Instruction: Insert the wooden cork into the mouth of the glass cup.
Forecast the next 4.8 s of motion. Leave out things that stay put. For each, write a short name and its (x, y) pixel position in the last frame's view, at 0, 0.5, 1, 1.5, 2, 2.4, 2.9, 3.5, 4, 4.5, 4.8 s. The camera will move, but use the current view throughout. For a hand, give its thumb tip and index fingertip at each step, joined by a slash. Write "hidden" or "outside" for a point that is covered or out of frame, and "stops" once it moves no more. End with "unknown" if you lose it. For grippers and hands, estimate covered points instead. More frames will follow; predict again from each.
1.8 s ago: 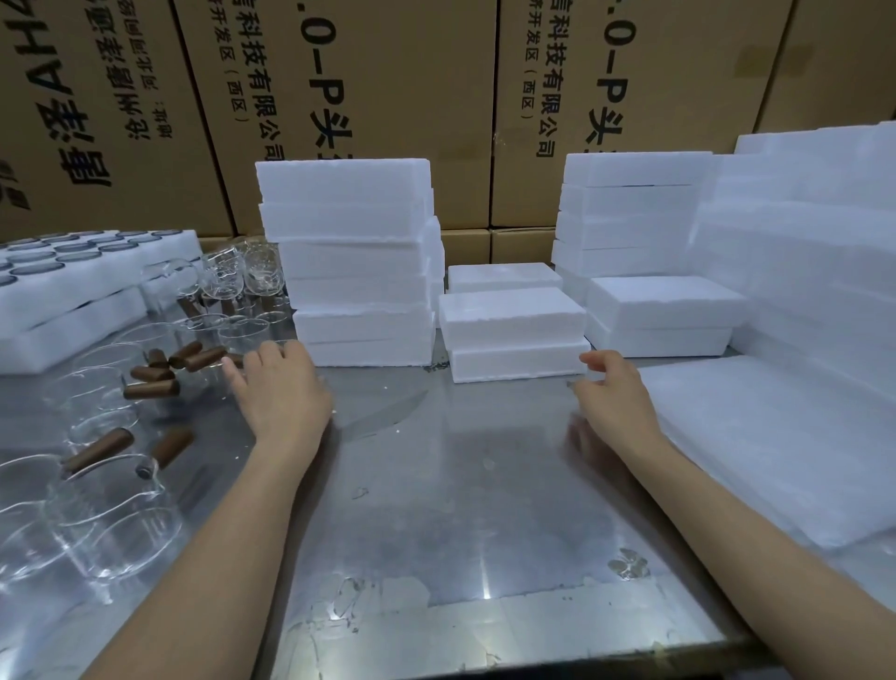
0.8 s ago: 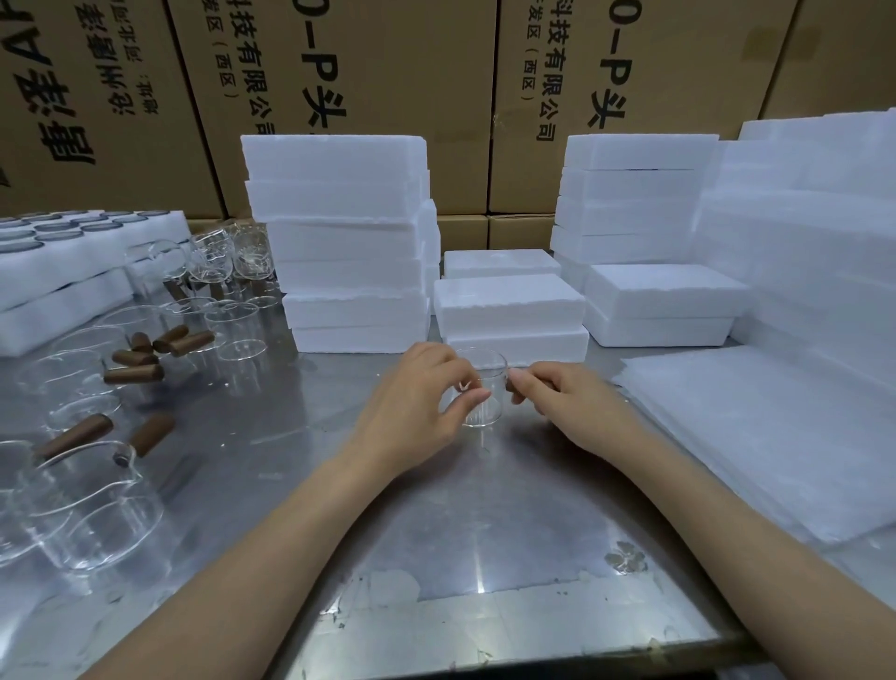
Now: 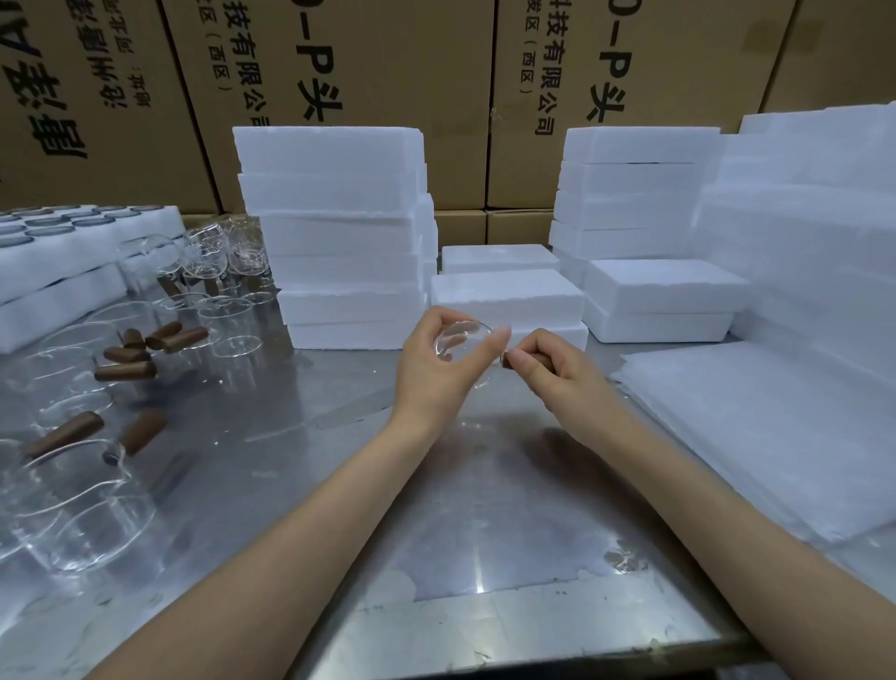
glass cup with wooden handle: (466, 351) (490, 353) (490, 350) (484, 353) (487, 357) (486, 355) (501, 358) (508, 346) (489, 360) (484, 359) (496, 359)
left hand: (504, 331)/(477, 333) (469, 326)/(487, 310) (511, 377)/(503, 313) (525, 367)/(499, 321) (495, 317)/(495, 343) (542, 356)/(510, 305) (499, 329)/(512, 313) (536, 378)/(523, 304) (485, 305)/(484, 299) (515, 337)/(480, 316) (523, 348)/(482, 310)
right hand: (508, 349)/(514, 371) (530, 339)/(537, 365) (529, 340)/(530, 366) (525, 342)/(525, 368) (527, 341)/(528, 352) (526, 335)/(527, 362) (541, 331)/(546, 355) (544, 333)/(535, 349) (531, 331)/(531, 350) (515, 366)/(523, 373) (533, 340)/(531, 390)

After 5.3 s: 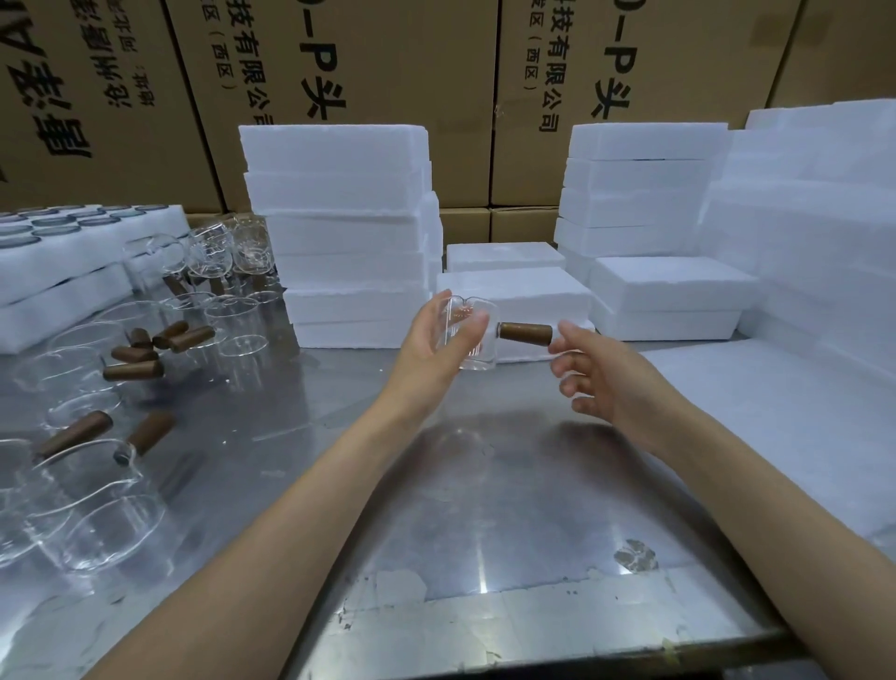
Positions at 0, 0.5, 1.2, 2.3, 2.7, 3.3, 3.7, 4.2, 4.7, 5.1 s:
glass cup with wooden handle: (469, 332) (496, 338) (514, 329) (537, 318) (527, 326) (542, 321) (507, 326) (526, 311) (521, 314) (517, 341)
left hand: (491, 314)/(458, 290) (508, 390)/(477, 284) (527, 359)/(494, 279) (535, 362)/(501, 285) (525, 360)/(500, 294) (537, 358)/(507, 296) (516, 353)/(491, 287) (540, 365)/(485, 266) (523, 350)/(488, 284) (515, 372)/(498, 304)
right hand: (554, 323)/(549, 354) (560, 326)/(548, 334) (528, 344)/(508, 345) (563, 326)/(532, 340) (531, 330)/(534, 324) (562, 317)/(523, 341) (530, 331)/(533, 314) (548, 327)/(523, 327) (558, 322)/(514, 327) (583, 316)/(564, 319)

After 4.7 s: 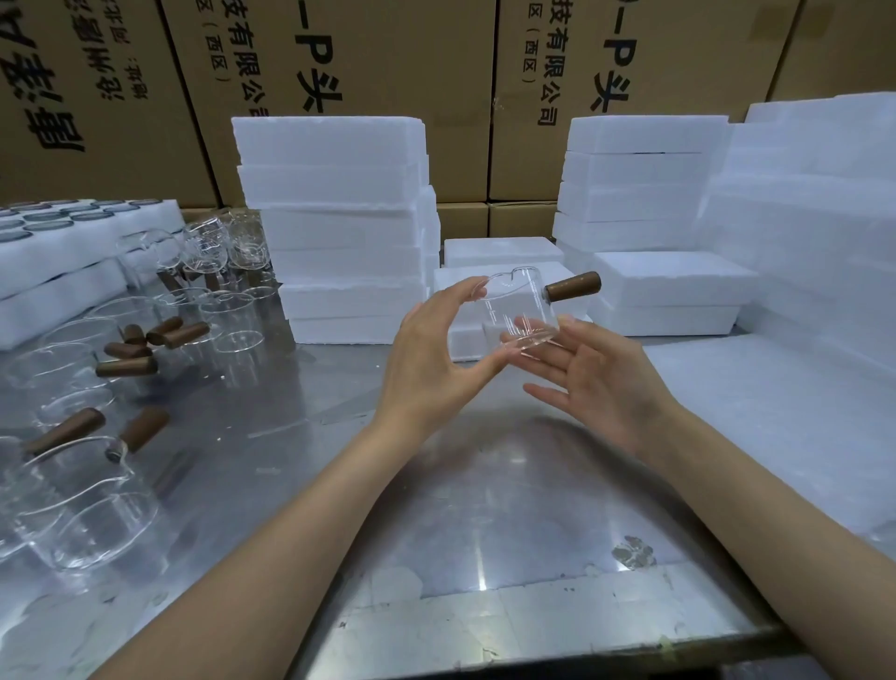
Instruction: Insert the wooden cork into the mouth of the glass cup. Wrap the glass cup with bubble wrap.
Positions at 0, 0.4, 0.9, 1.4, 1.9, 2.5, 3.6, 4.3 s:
glass cup with wooden handle: (518, 308) (515, 336) (508, 355) (507, 375) stops
bubble wrap bag: (777, 415) (777, 415) (777, 415) (777, 415) (800, 416) (798, 403) (527, 338) (518, 282)
left hand: (521, 345)/(485, 278) (513, 367)/(495, 298) (511, 368)/(500, 320) (498, 384)/(498, 346) (505, 369)/(495, 320) (506, 365)/(498, 322) (465, 320)/(464, 318) (495, 300)/(439, 225)
right hand: (556, 317)/(512, 321) (581, 311)/(562, 314) (572, 336)/(558, 337) (567, 348)/(565, 349) (661, 359)/(668, 379) (636, 304)/(660, 325) (591, 298)/(594, 299) (595, 307)/(596, 310)

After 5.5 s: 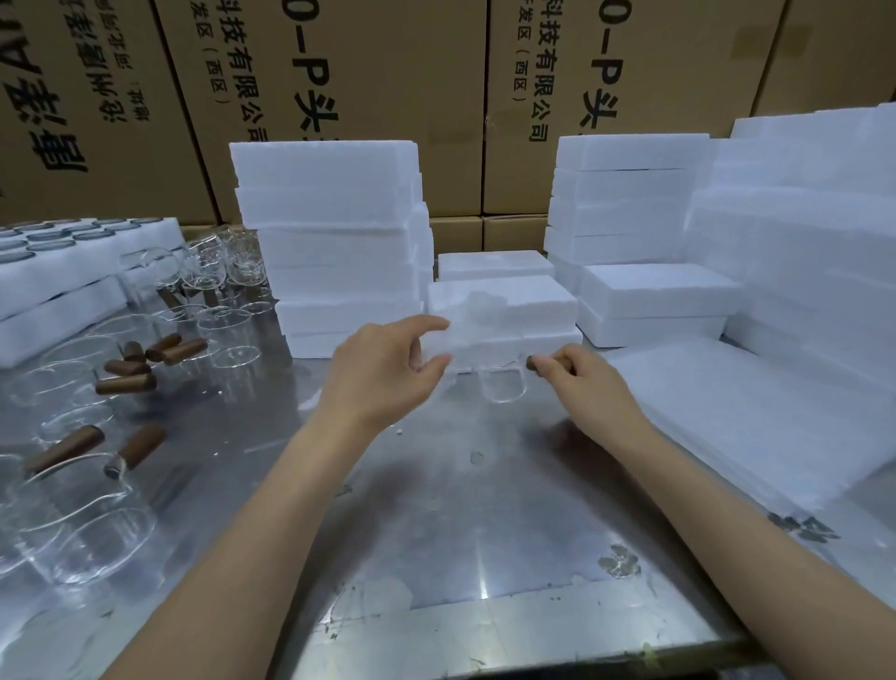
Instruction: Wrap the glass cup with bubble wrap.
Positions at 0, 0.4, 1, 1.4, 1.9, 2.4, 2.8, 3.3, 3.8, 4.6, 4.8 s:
glass cup with wooden handle: (501, 370) (521, 303) (473, 374) (493, 337) (481, 356) (487, 340) (492, 333) (498, 325) (481, 330) (491, 324) (496, 321)
bubble wrap bag: (420, 358) (395, 394) (400, 385) (413, 377) (417, 373) (382, 356) (399, 340) (473, 335) (439, 322) (504, 346) (536, 362)
left hand: (442, 346)/(447, 314) (449, 413)/(454, 392) (423, 341)/(422, 367) (448, 326)/(455, 328) (448, 311)/(462, 309) (504, 338)/(512, 320) (531, 340)/(543, 299) (429, 291)/(420, 257) (493, 336)/(505, 329) (426, 274)/(398, 242) (489, 307)/(453, 275)
right hand: (534, 352)/(544, 376) (566, 322)/(560, 336) (515, 367)/(520, 382) (536, 344)/(534, 358) (524, 358)/(527, 372) (529, 340)/(525, 351) (520, 352)/(514, 353) (536, 337)/(520, 340) (507, 359)/(496, 360) (517, 352)/(489, 342) unknown

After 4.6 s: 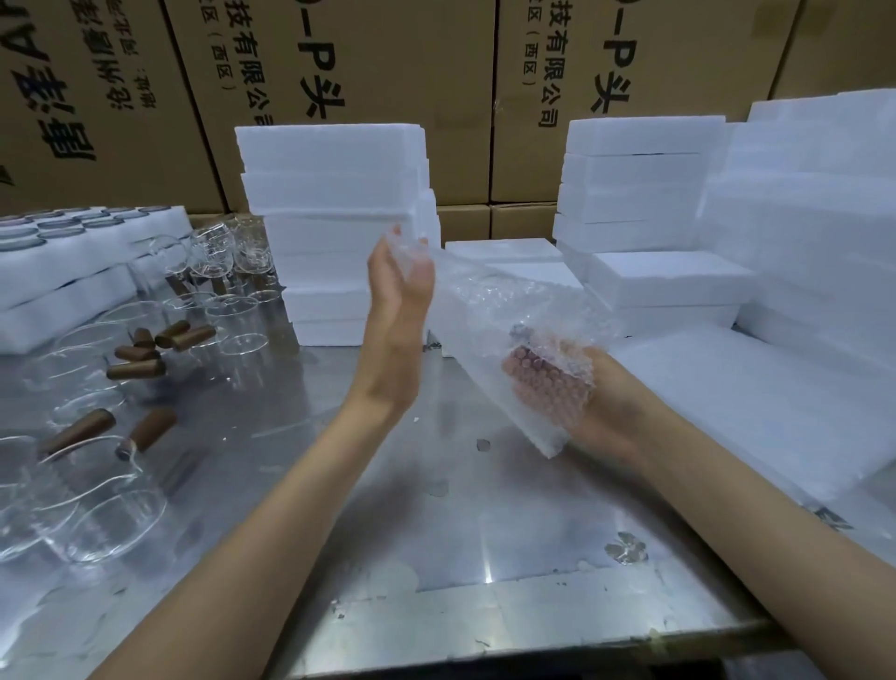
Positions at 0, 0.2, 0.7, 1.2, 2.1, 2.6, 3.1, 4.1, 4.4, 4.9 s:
glass cup with wooden handle: (498, 311) (504, 308) (515, 301) (501, 321) (491, 374) (469, 362) (451, 336) (495, 391) stops
bubble wrap bag: (511, 334) (544, 349) (559, 345) (558, 358) (550, 379) (515, 361) (476, 300) (540, 356) (511, 353) (514, 352)
left hand: (433, 259)/(404, 227) (496, 292)/(460, 262) (472, 289)/(469, 282) (482, 297)/(483, 322) (508, 409)/(512, 364) (489, 371)/(471, 339) (459, 306)/(475, 309) (501, 421)/(508, 370) (503, 416)/(508, 366) (531, 403)/(512, 345)

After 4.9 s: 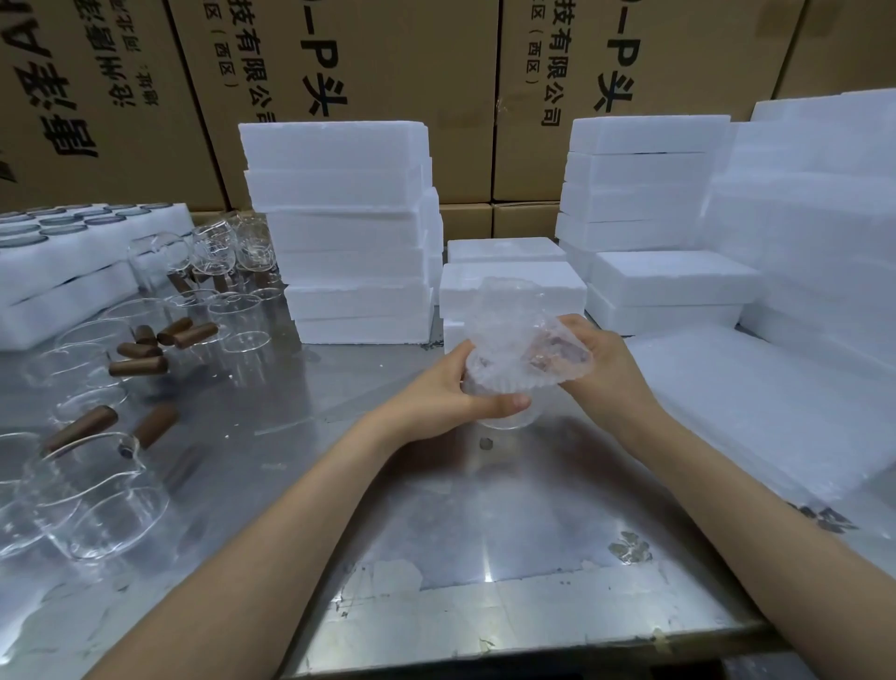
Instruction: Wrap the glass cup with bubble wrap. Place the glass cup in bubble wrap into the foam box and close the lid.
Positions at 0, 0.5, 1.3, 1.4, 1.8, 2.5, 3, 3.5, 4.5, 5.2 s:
bubble wrap bag: (518, 351) (505, 368) (518, 371) (515, 372) (499, 382) (516, 372) (515, 374) (515, 377) (515, 377) (524, 375)
white foam box lid: (512, 287) (512, 287) (512, 287) (512, 287) (512, 287) (512, 287) (512, 287) (512, 287) (600, 266) (671, 342)
left hand: (534, 401)/(516, 343) (527, 376)/(498, 328) (537, 401)/(490, 396) (535, 398)/(484, 400) (526, 398)/(500, 361) (536, 378)/(505, 370) (535, 361)/(514, 369) (443, 334)/(448, 301) (511, 314)/(507, 284) (555, 392)/(532, 316)
right hand: (523, 351)/(525, 341) (513, 360)/(534, 372) (556, 339)/(525, 331) (550, 354)/(507, 337) (528, 377)/(488, 372) (552, 349)/(533, 345) (548, 339)/(540, 345) (584, 317)/(576, 303) (681, 264)/(684, 272) (778, 282)/(825, 269)

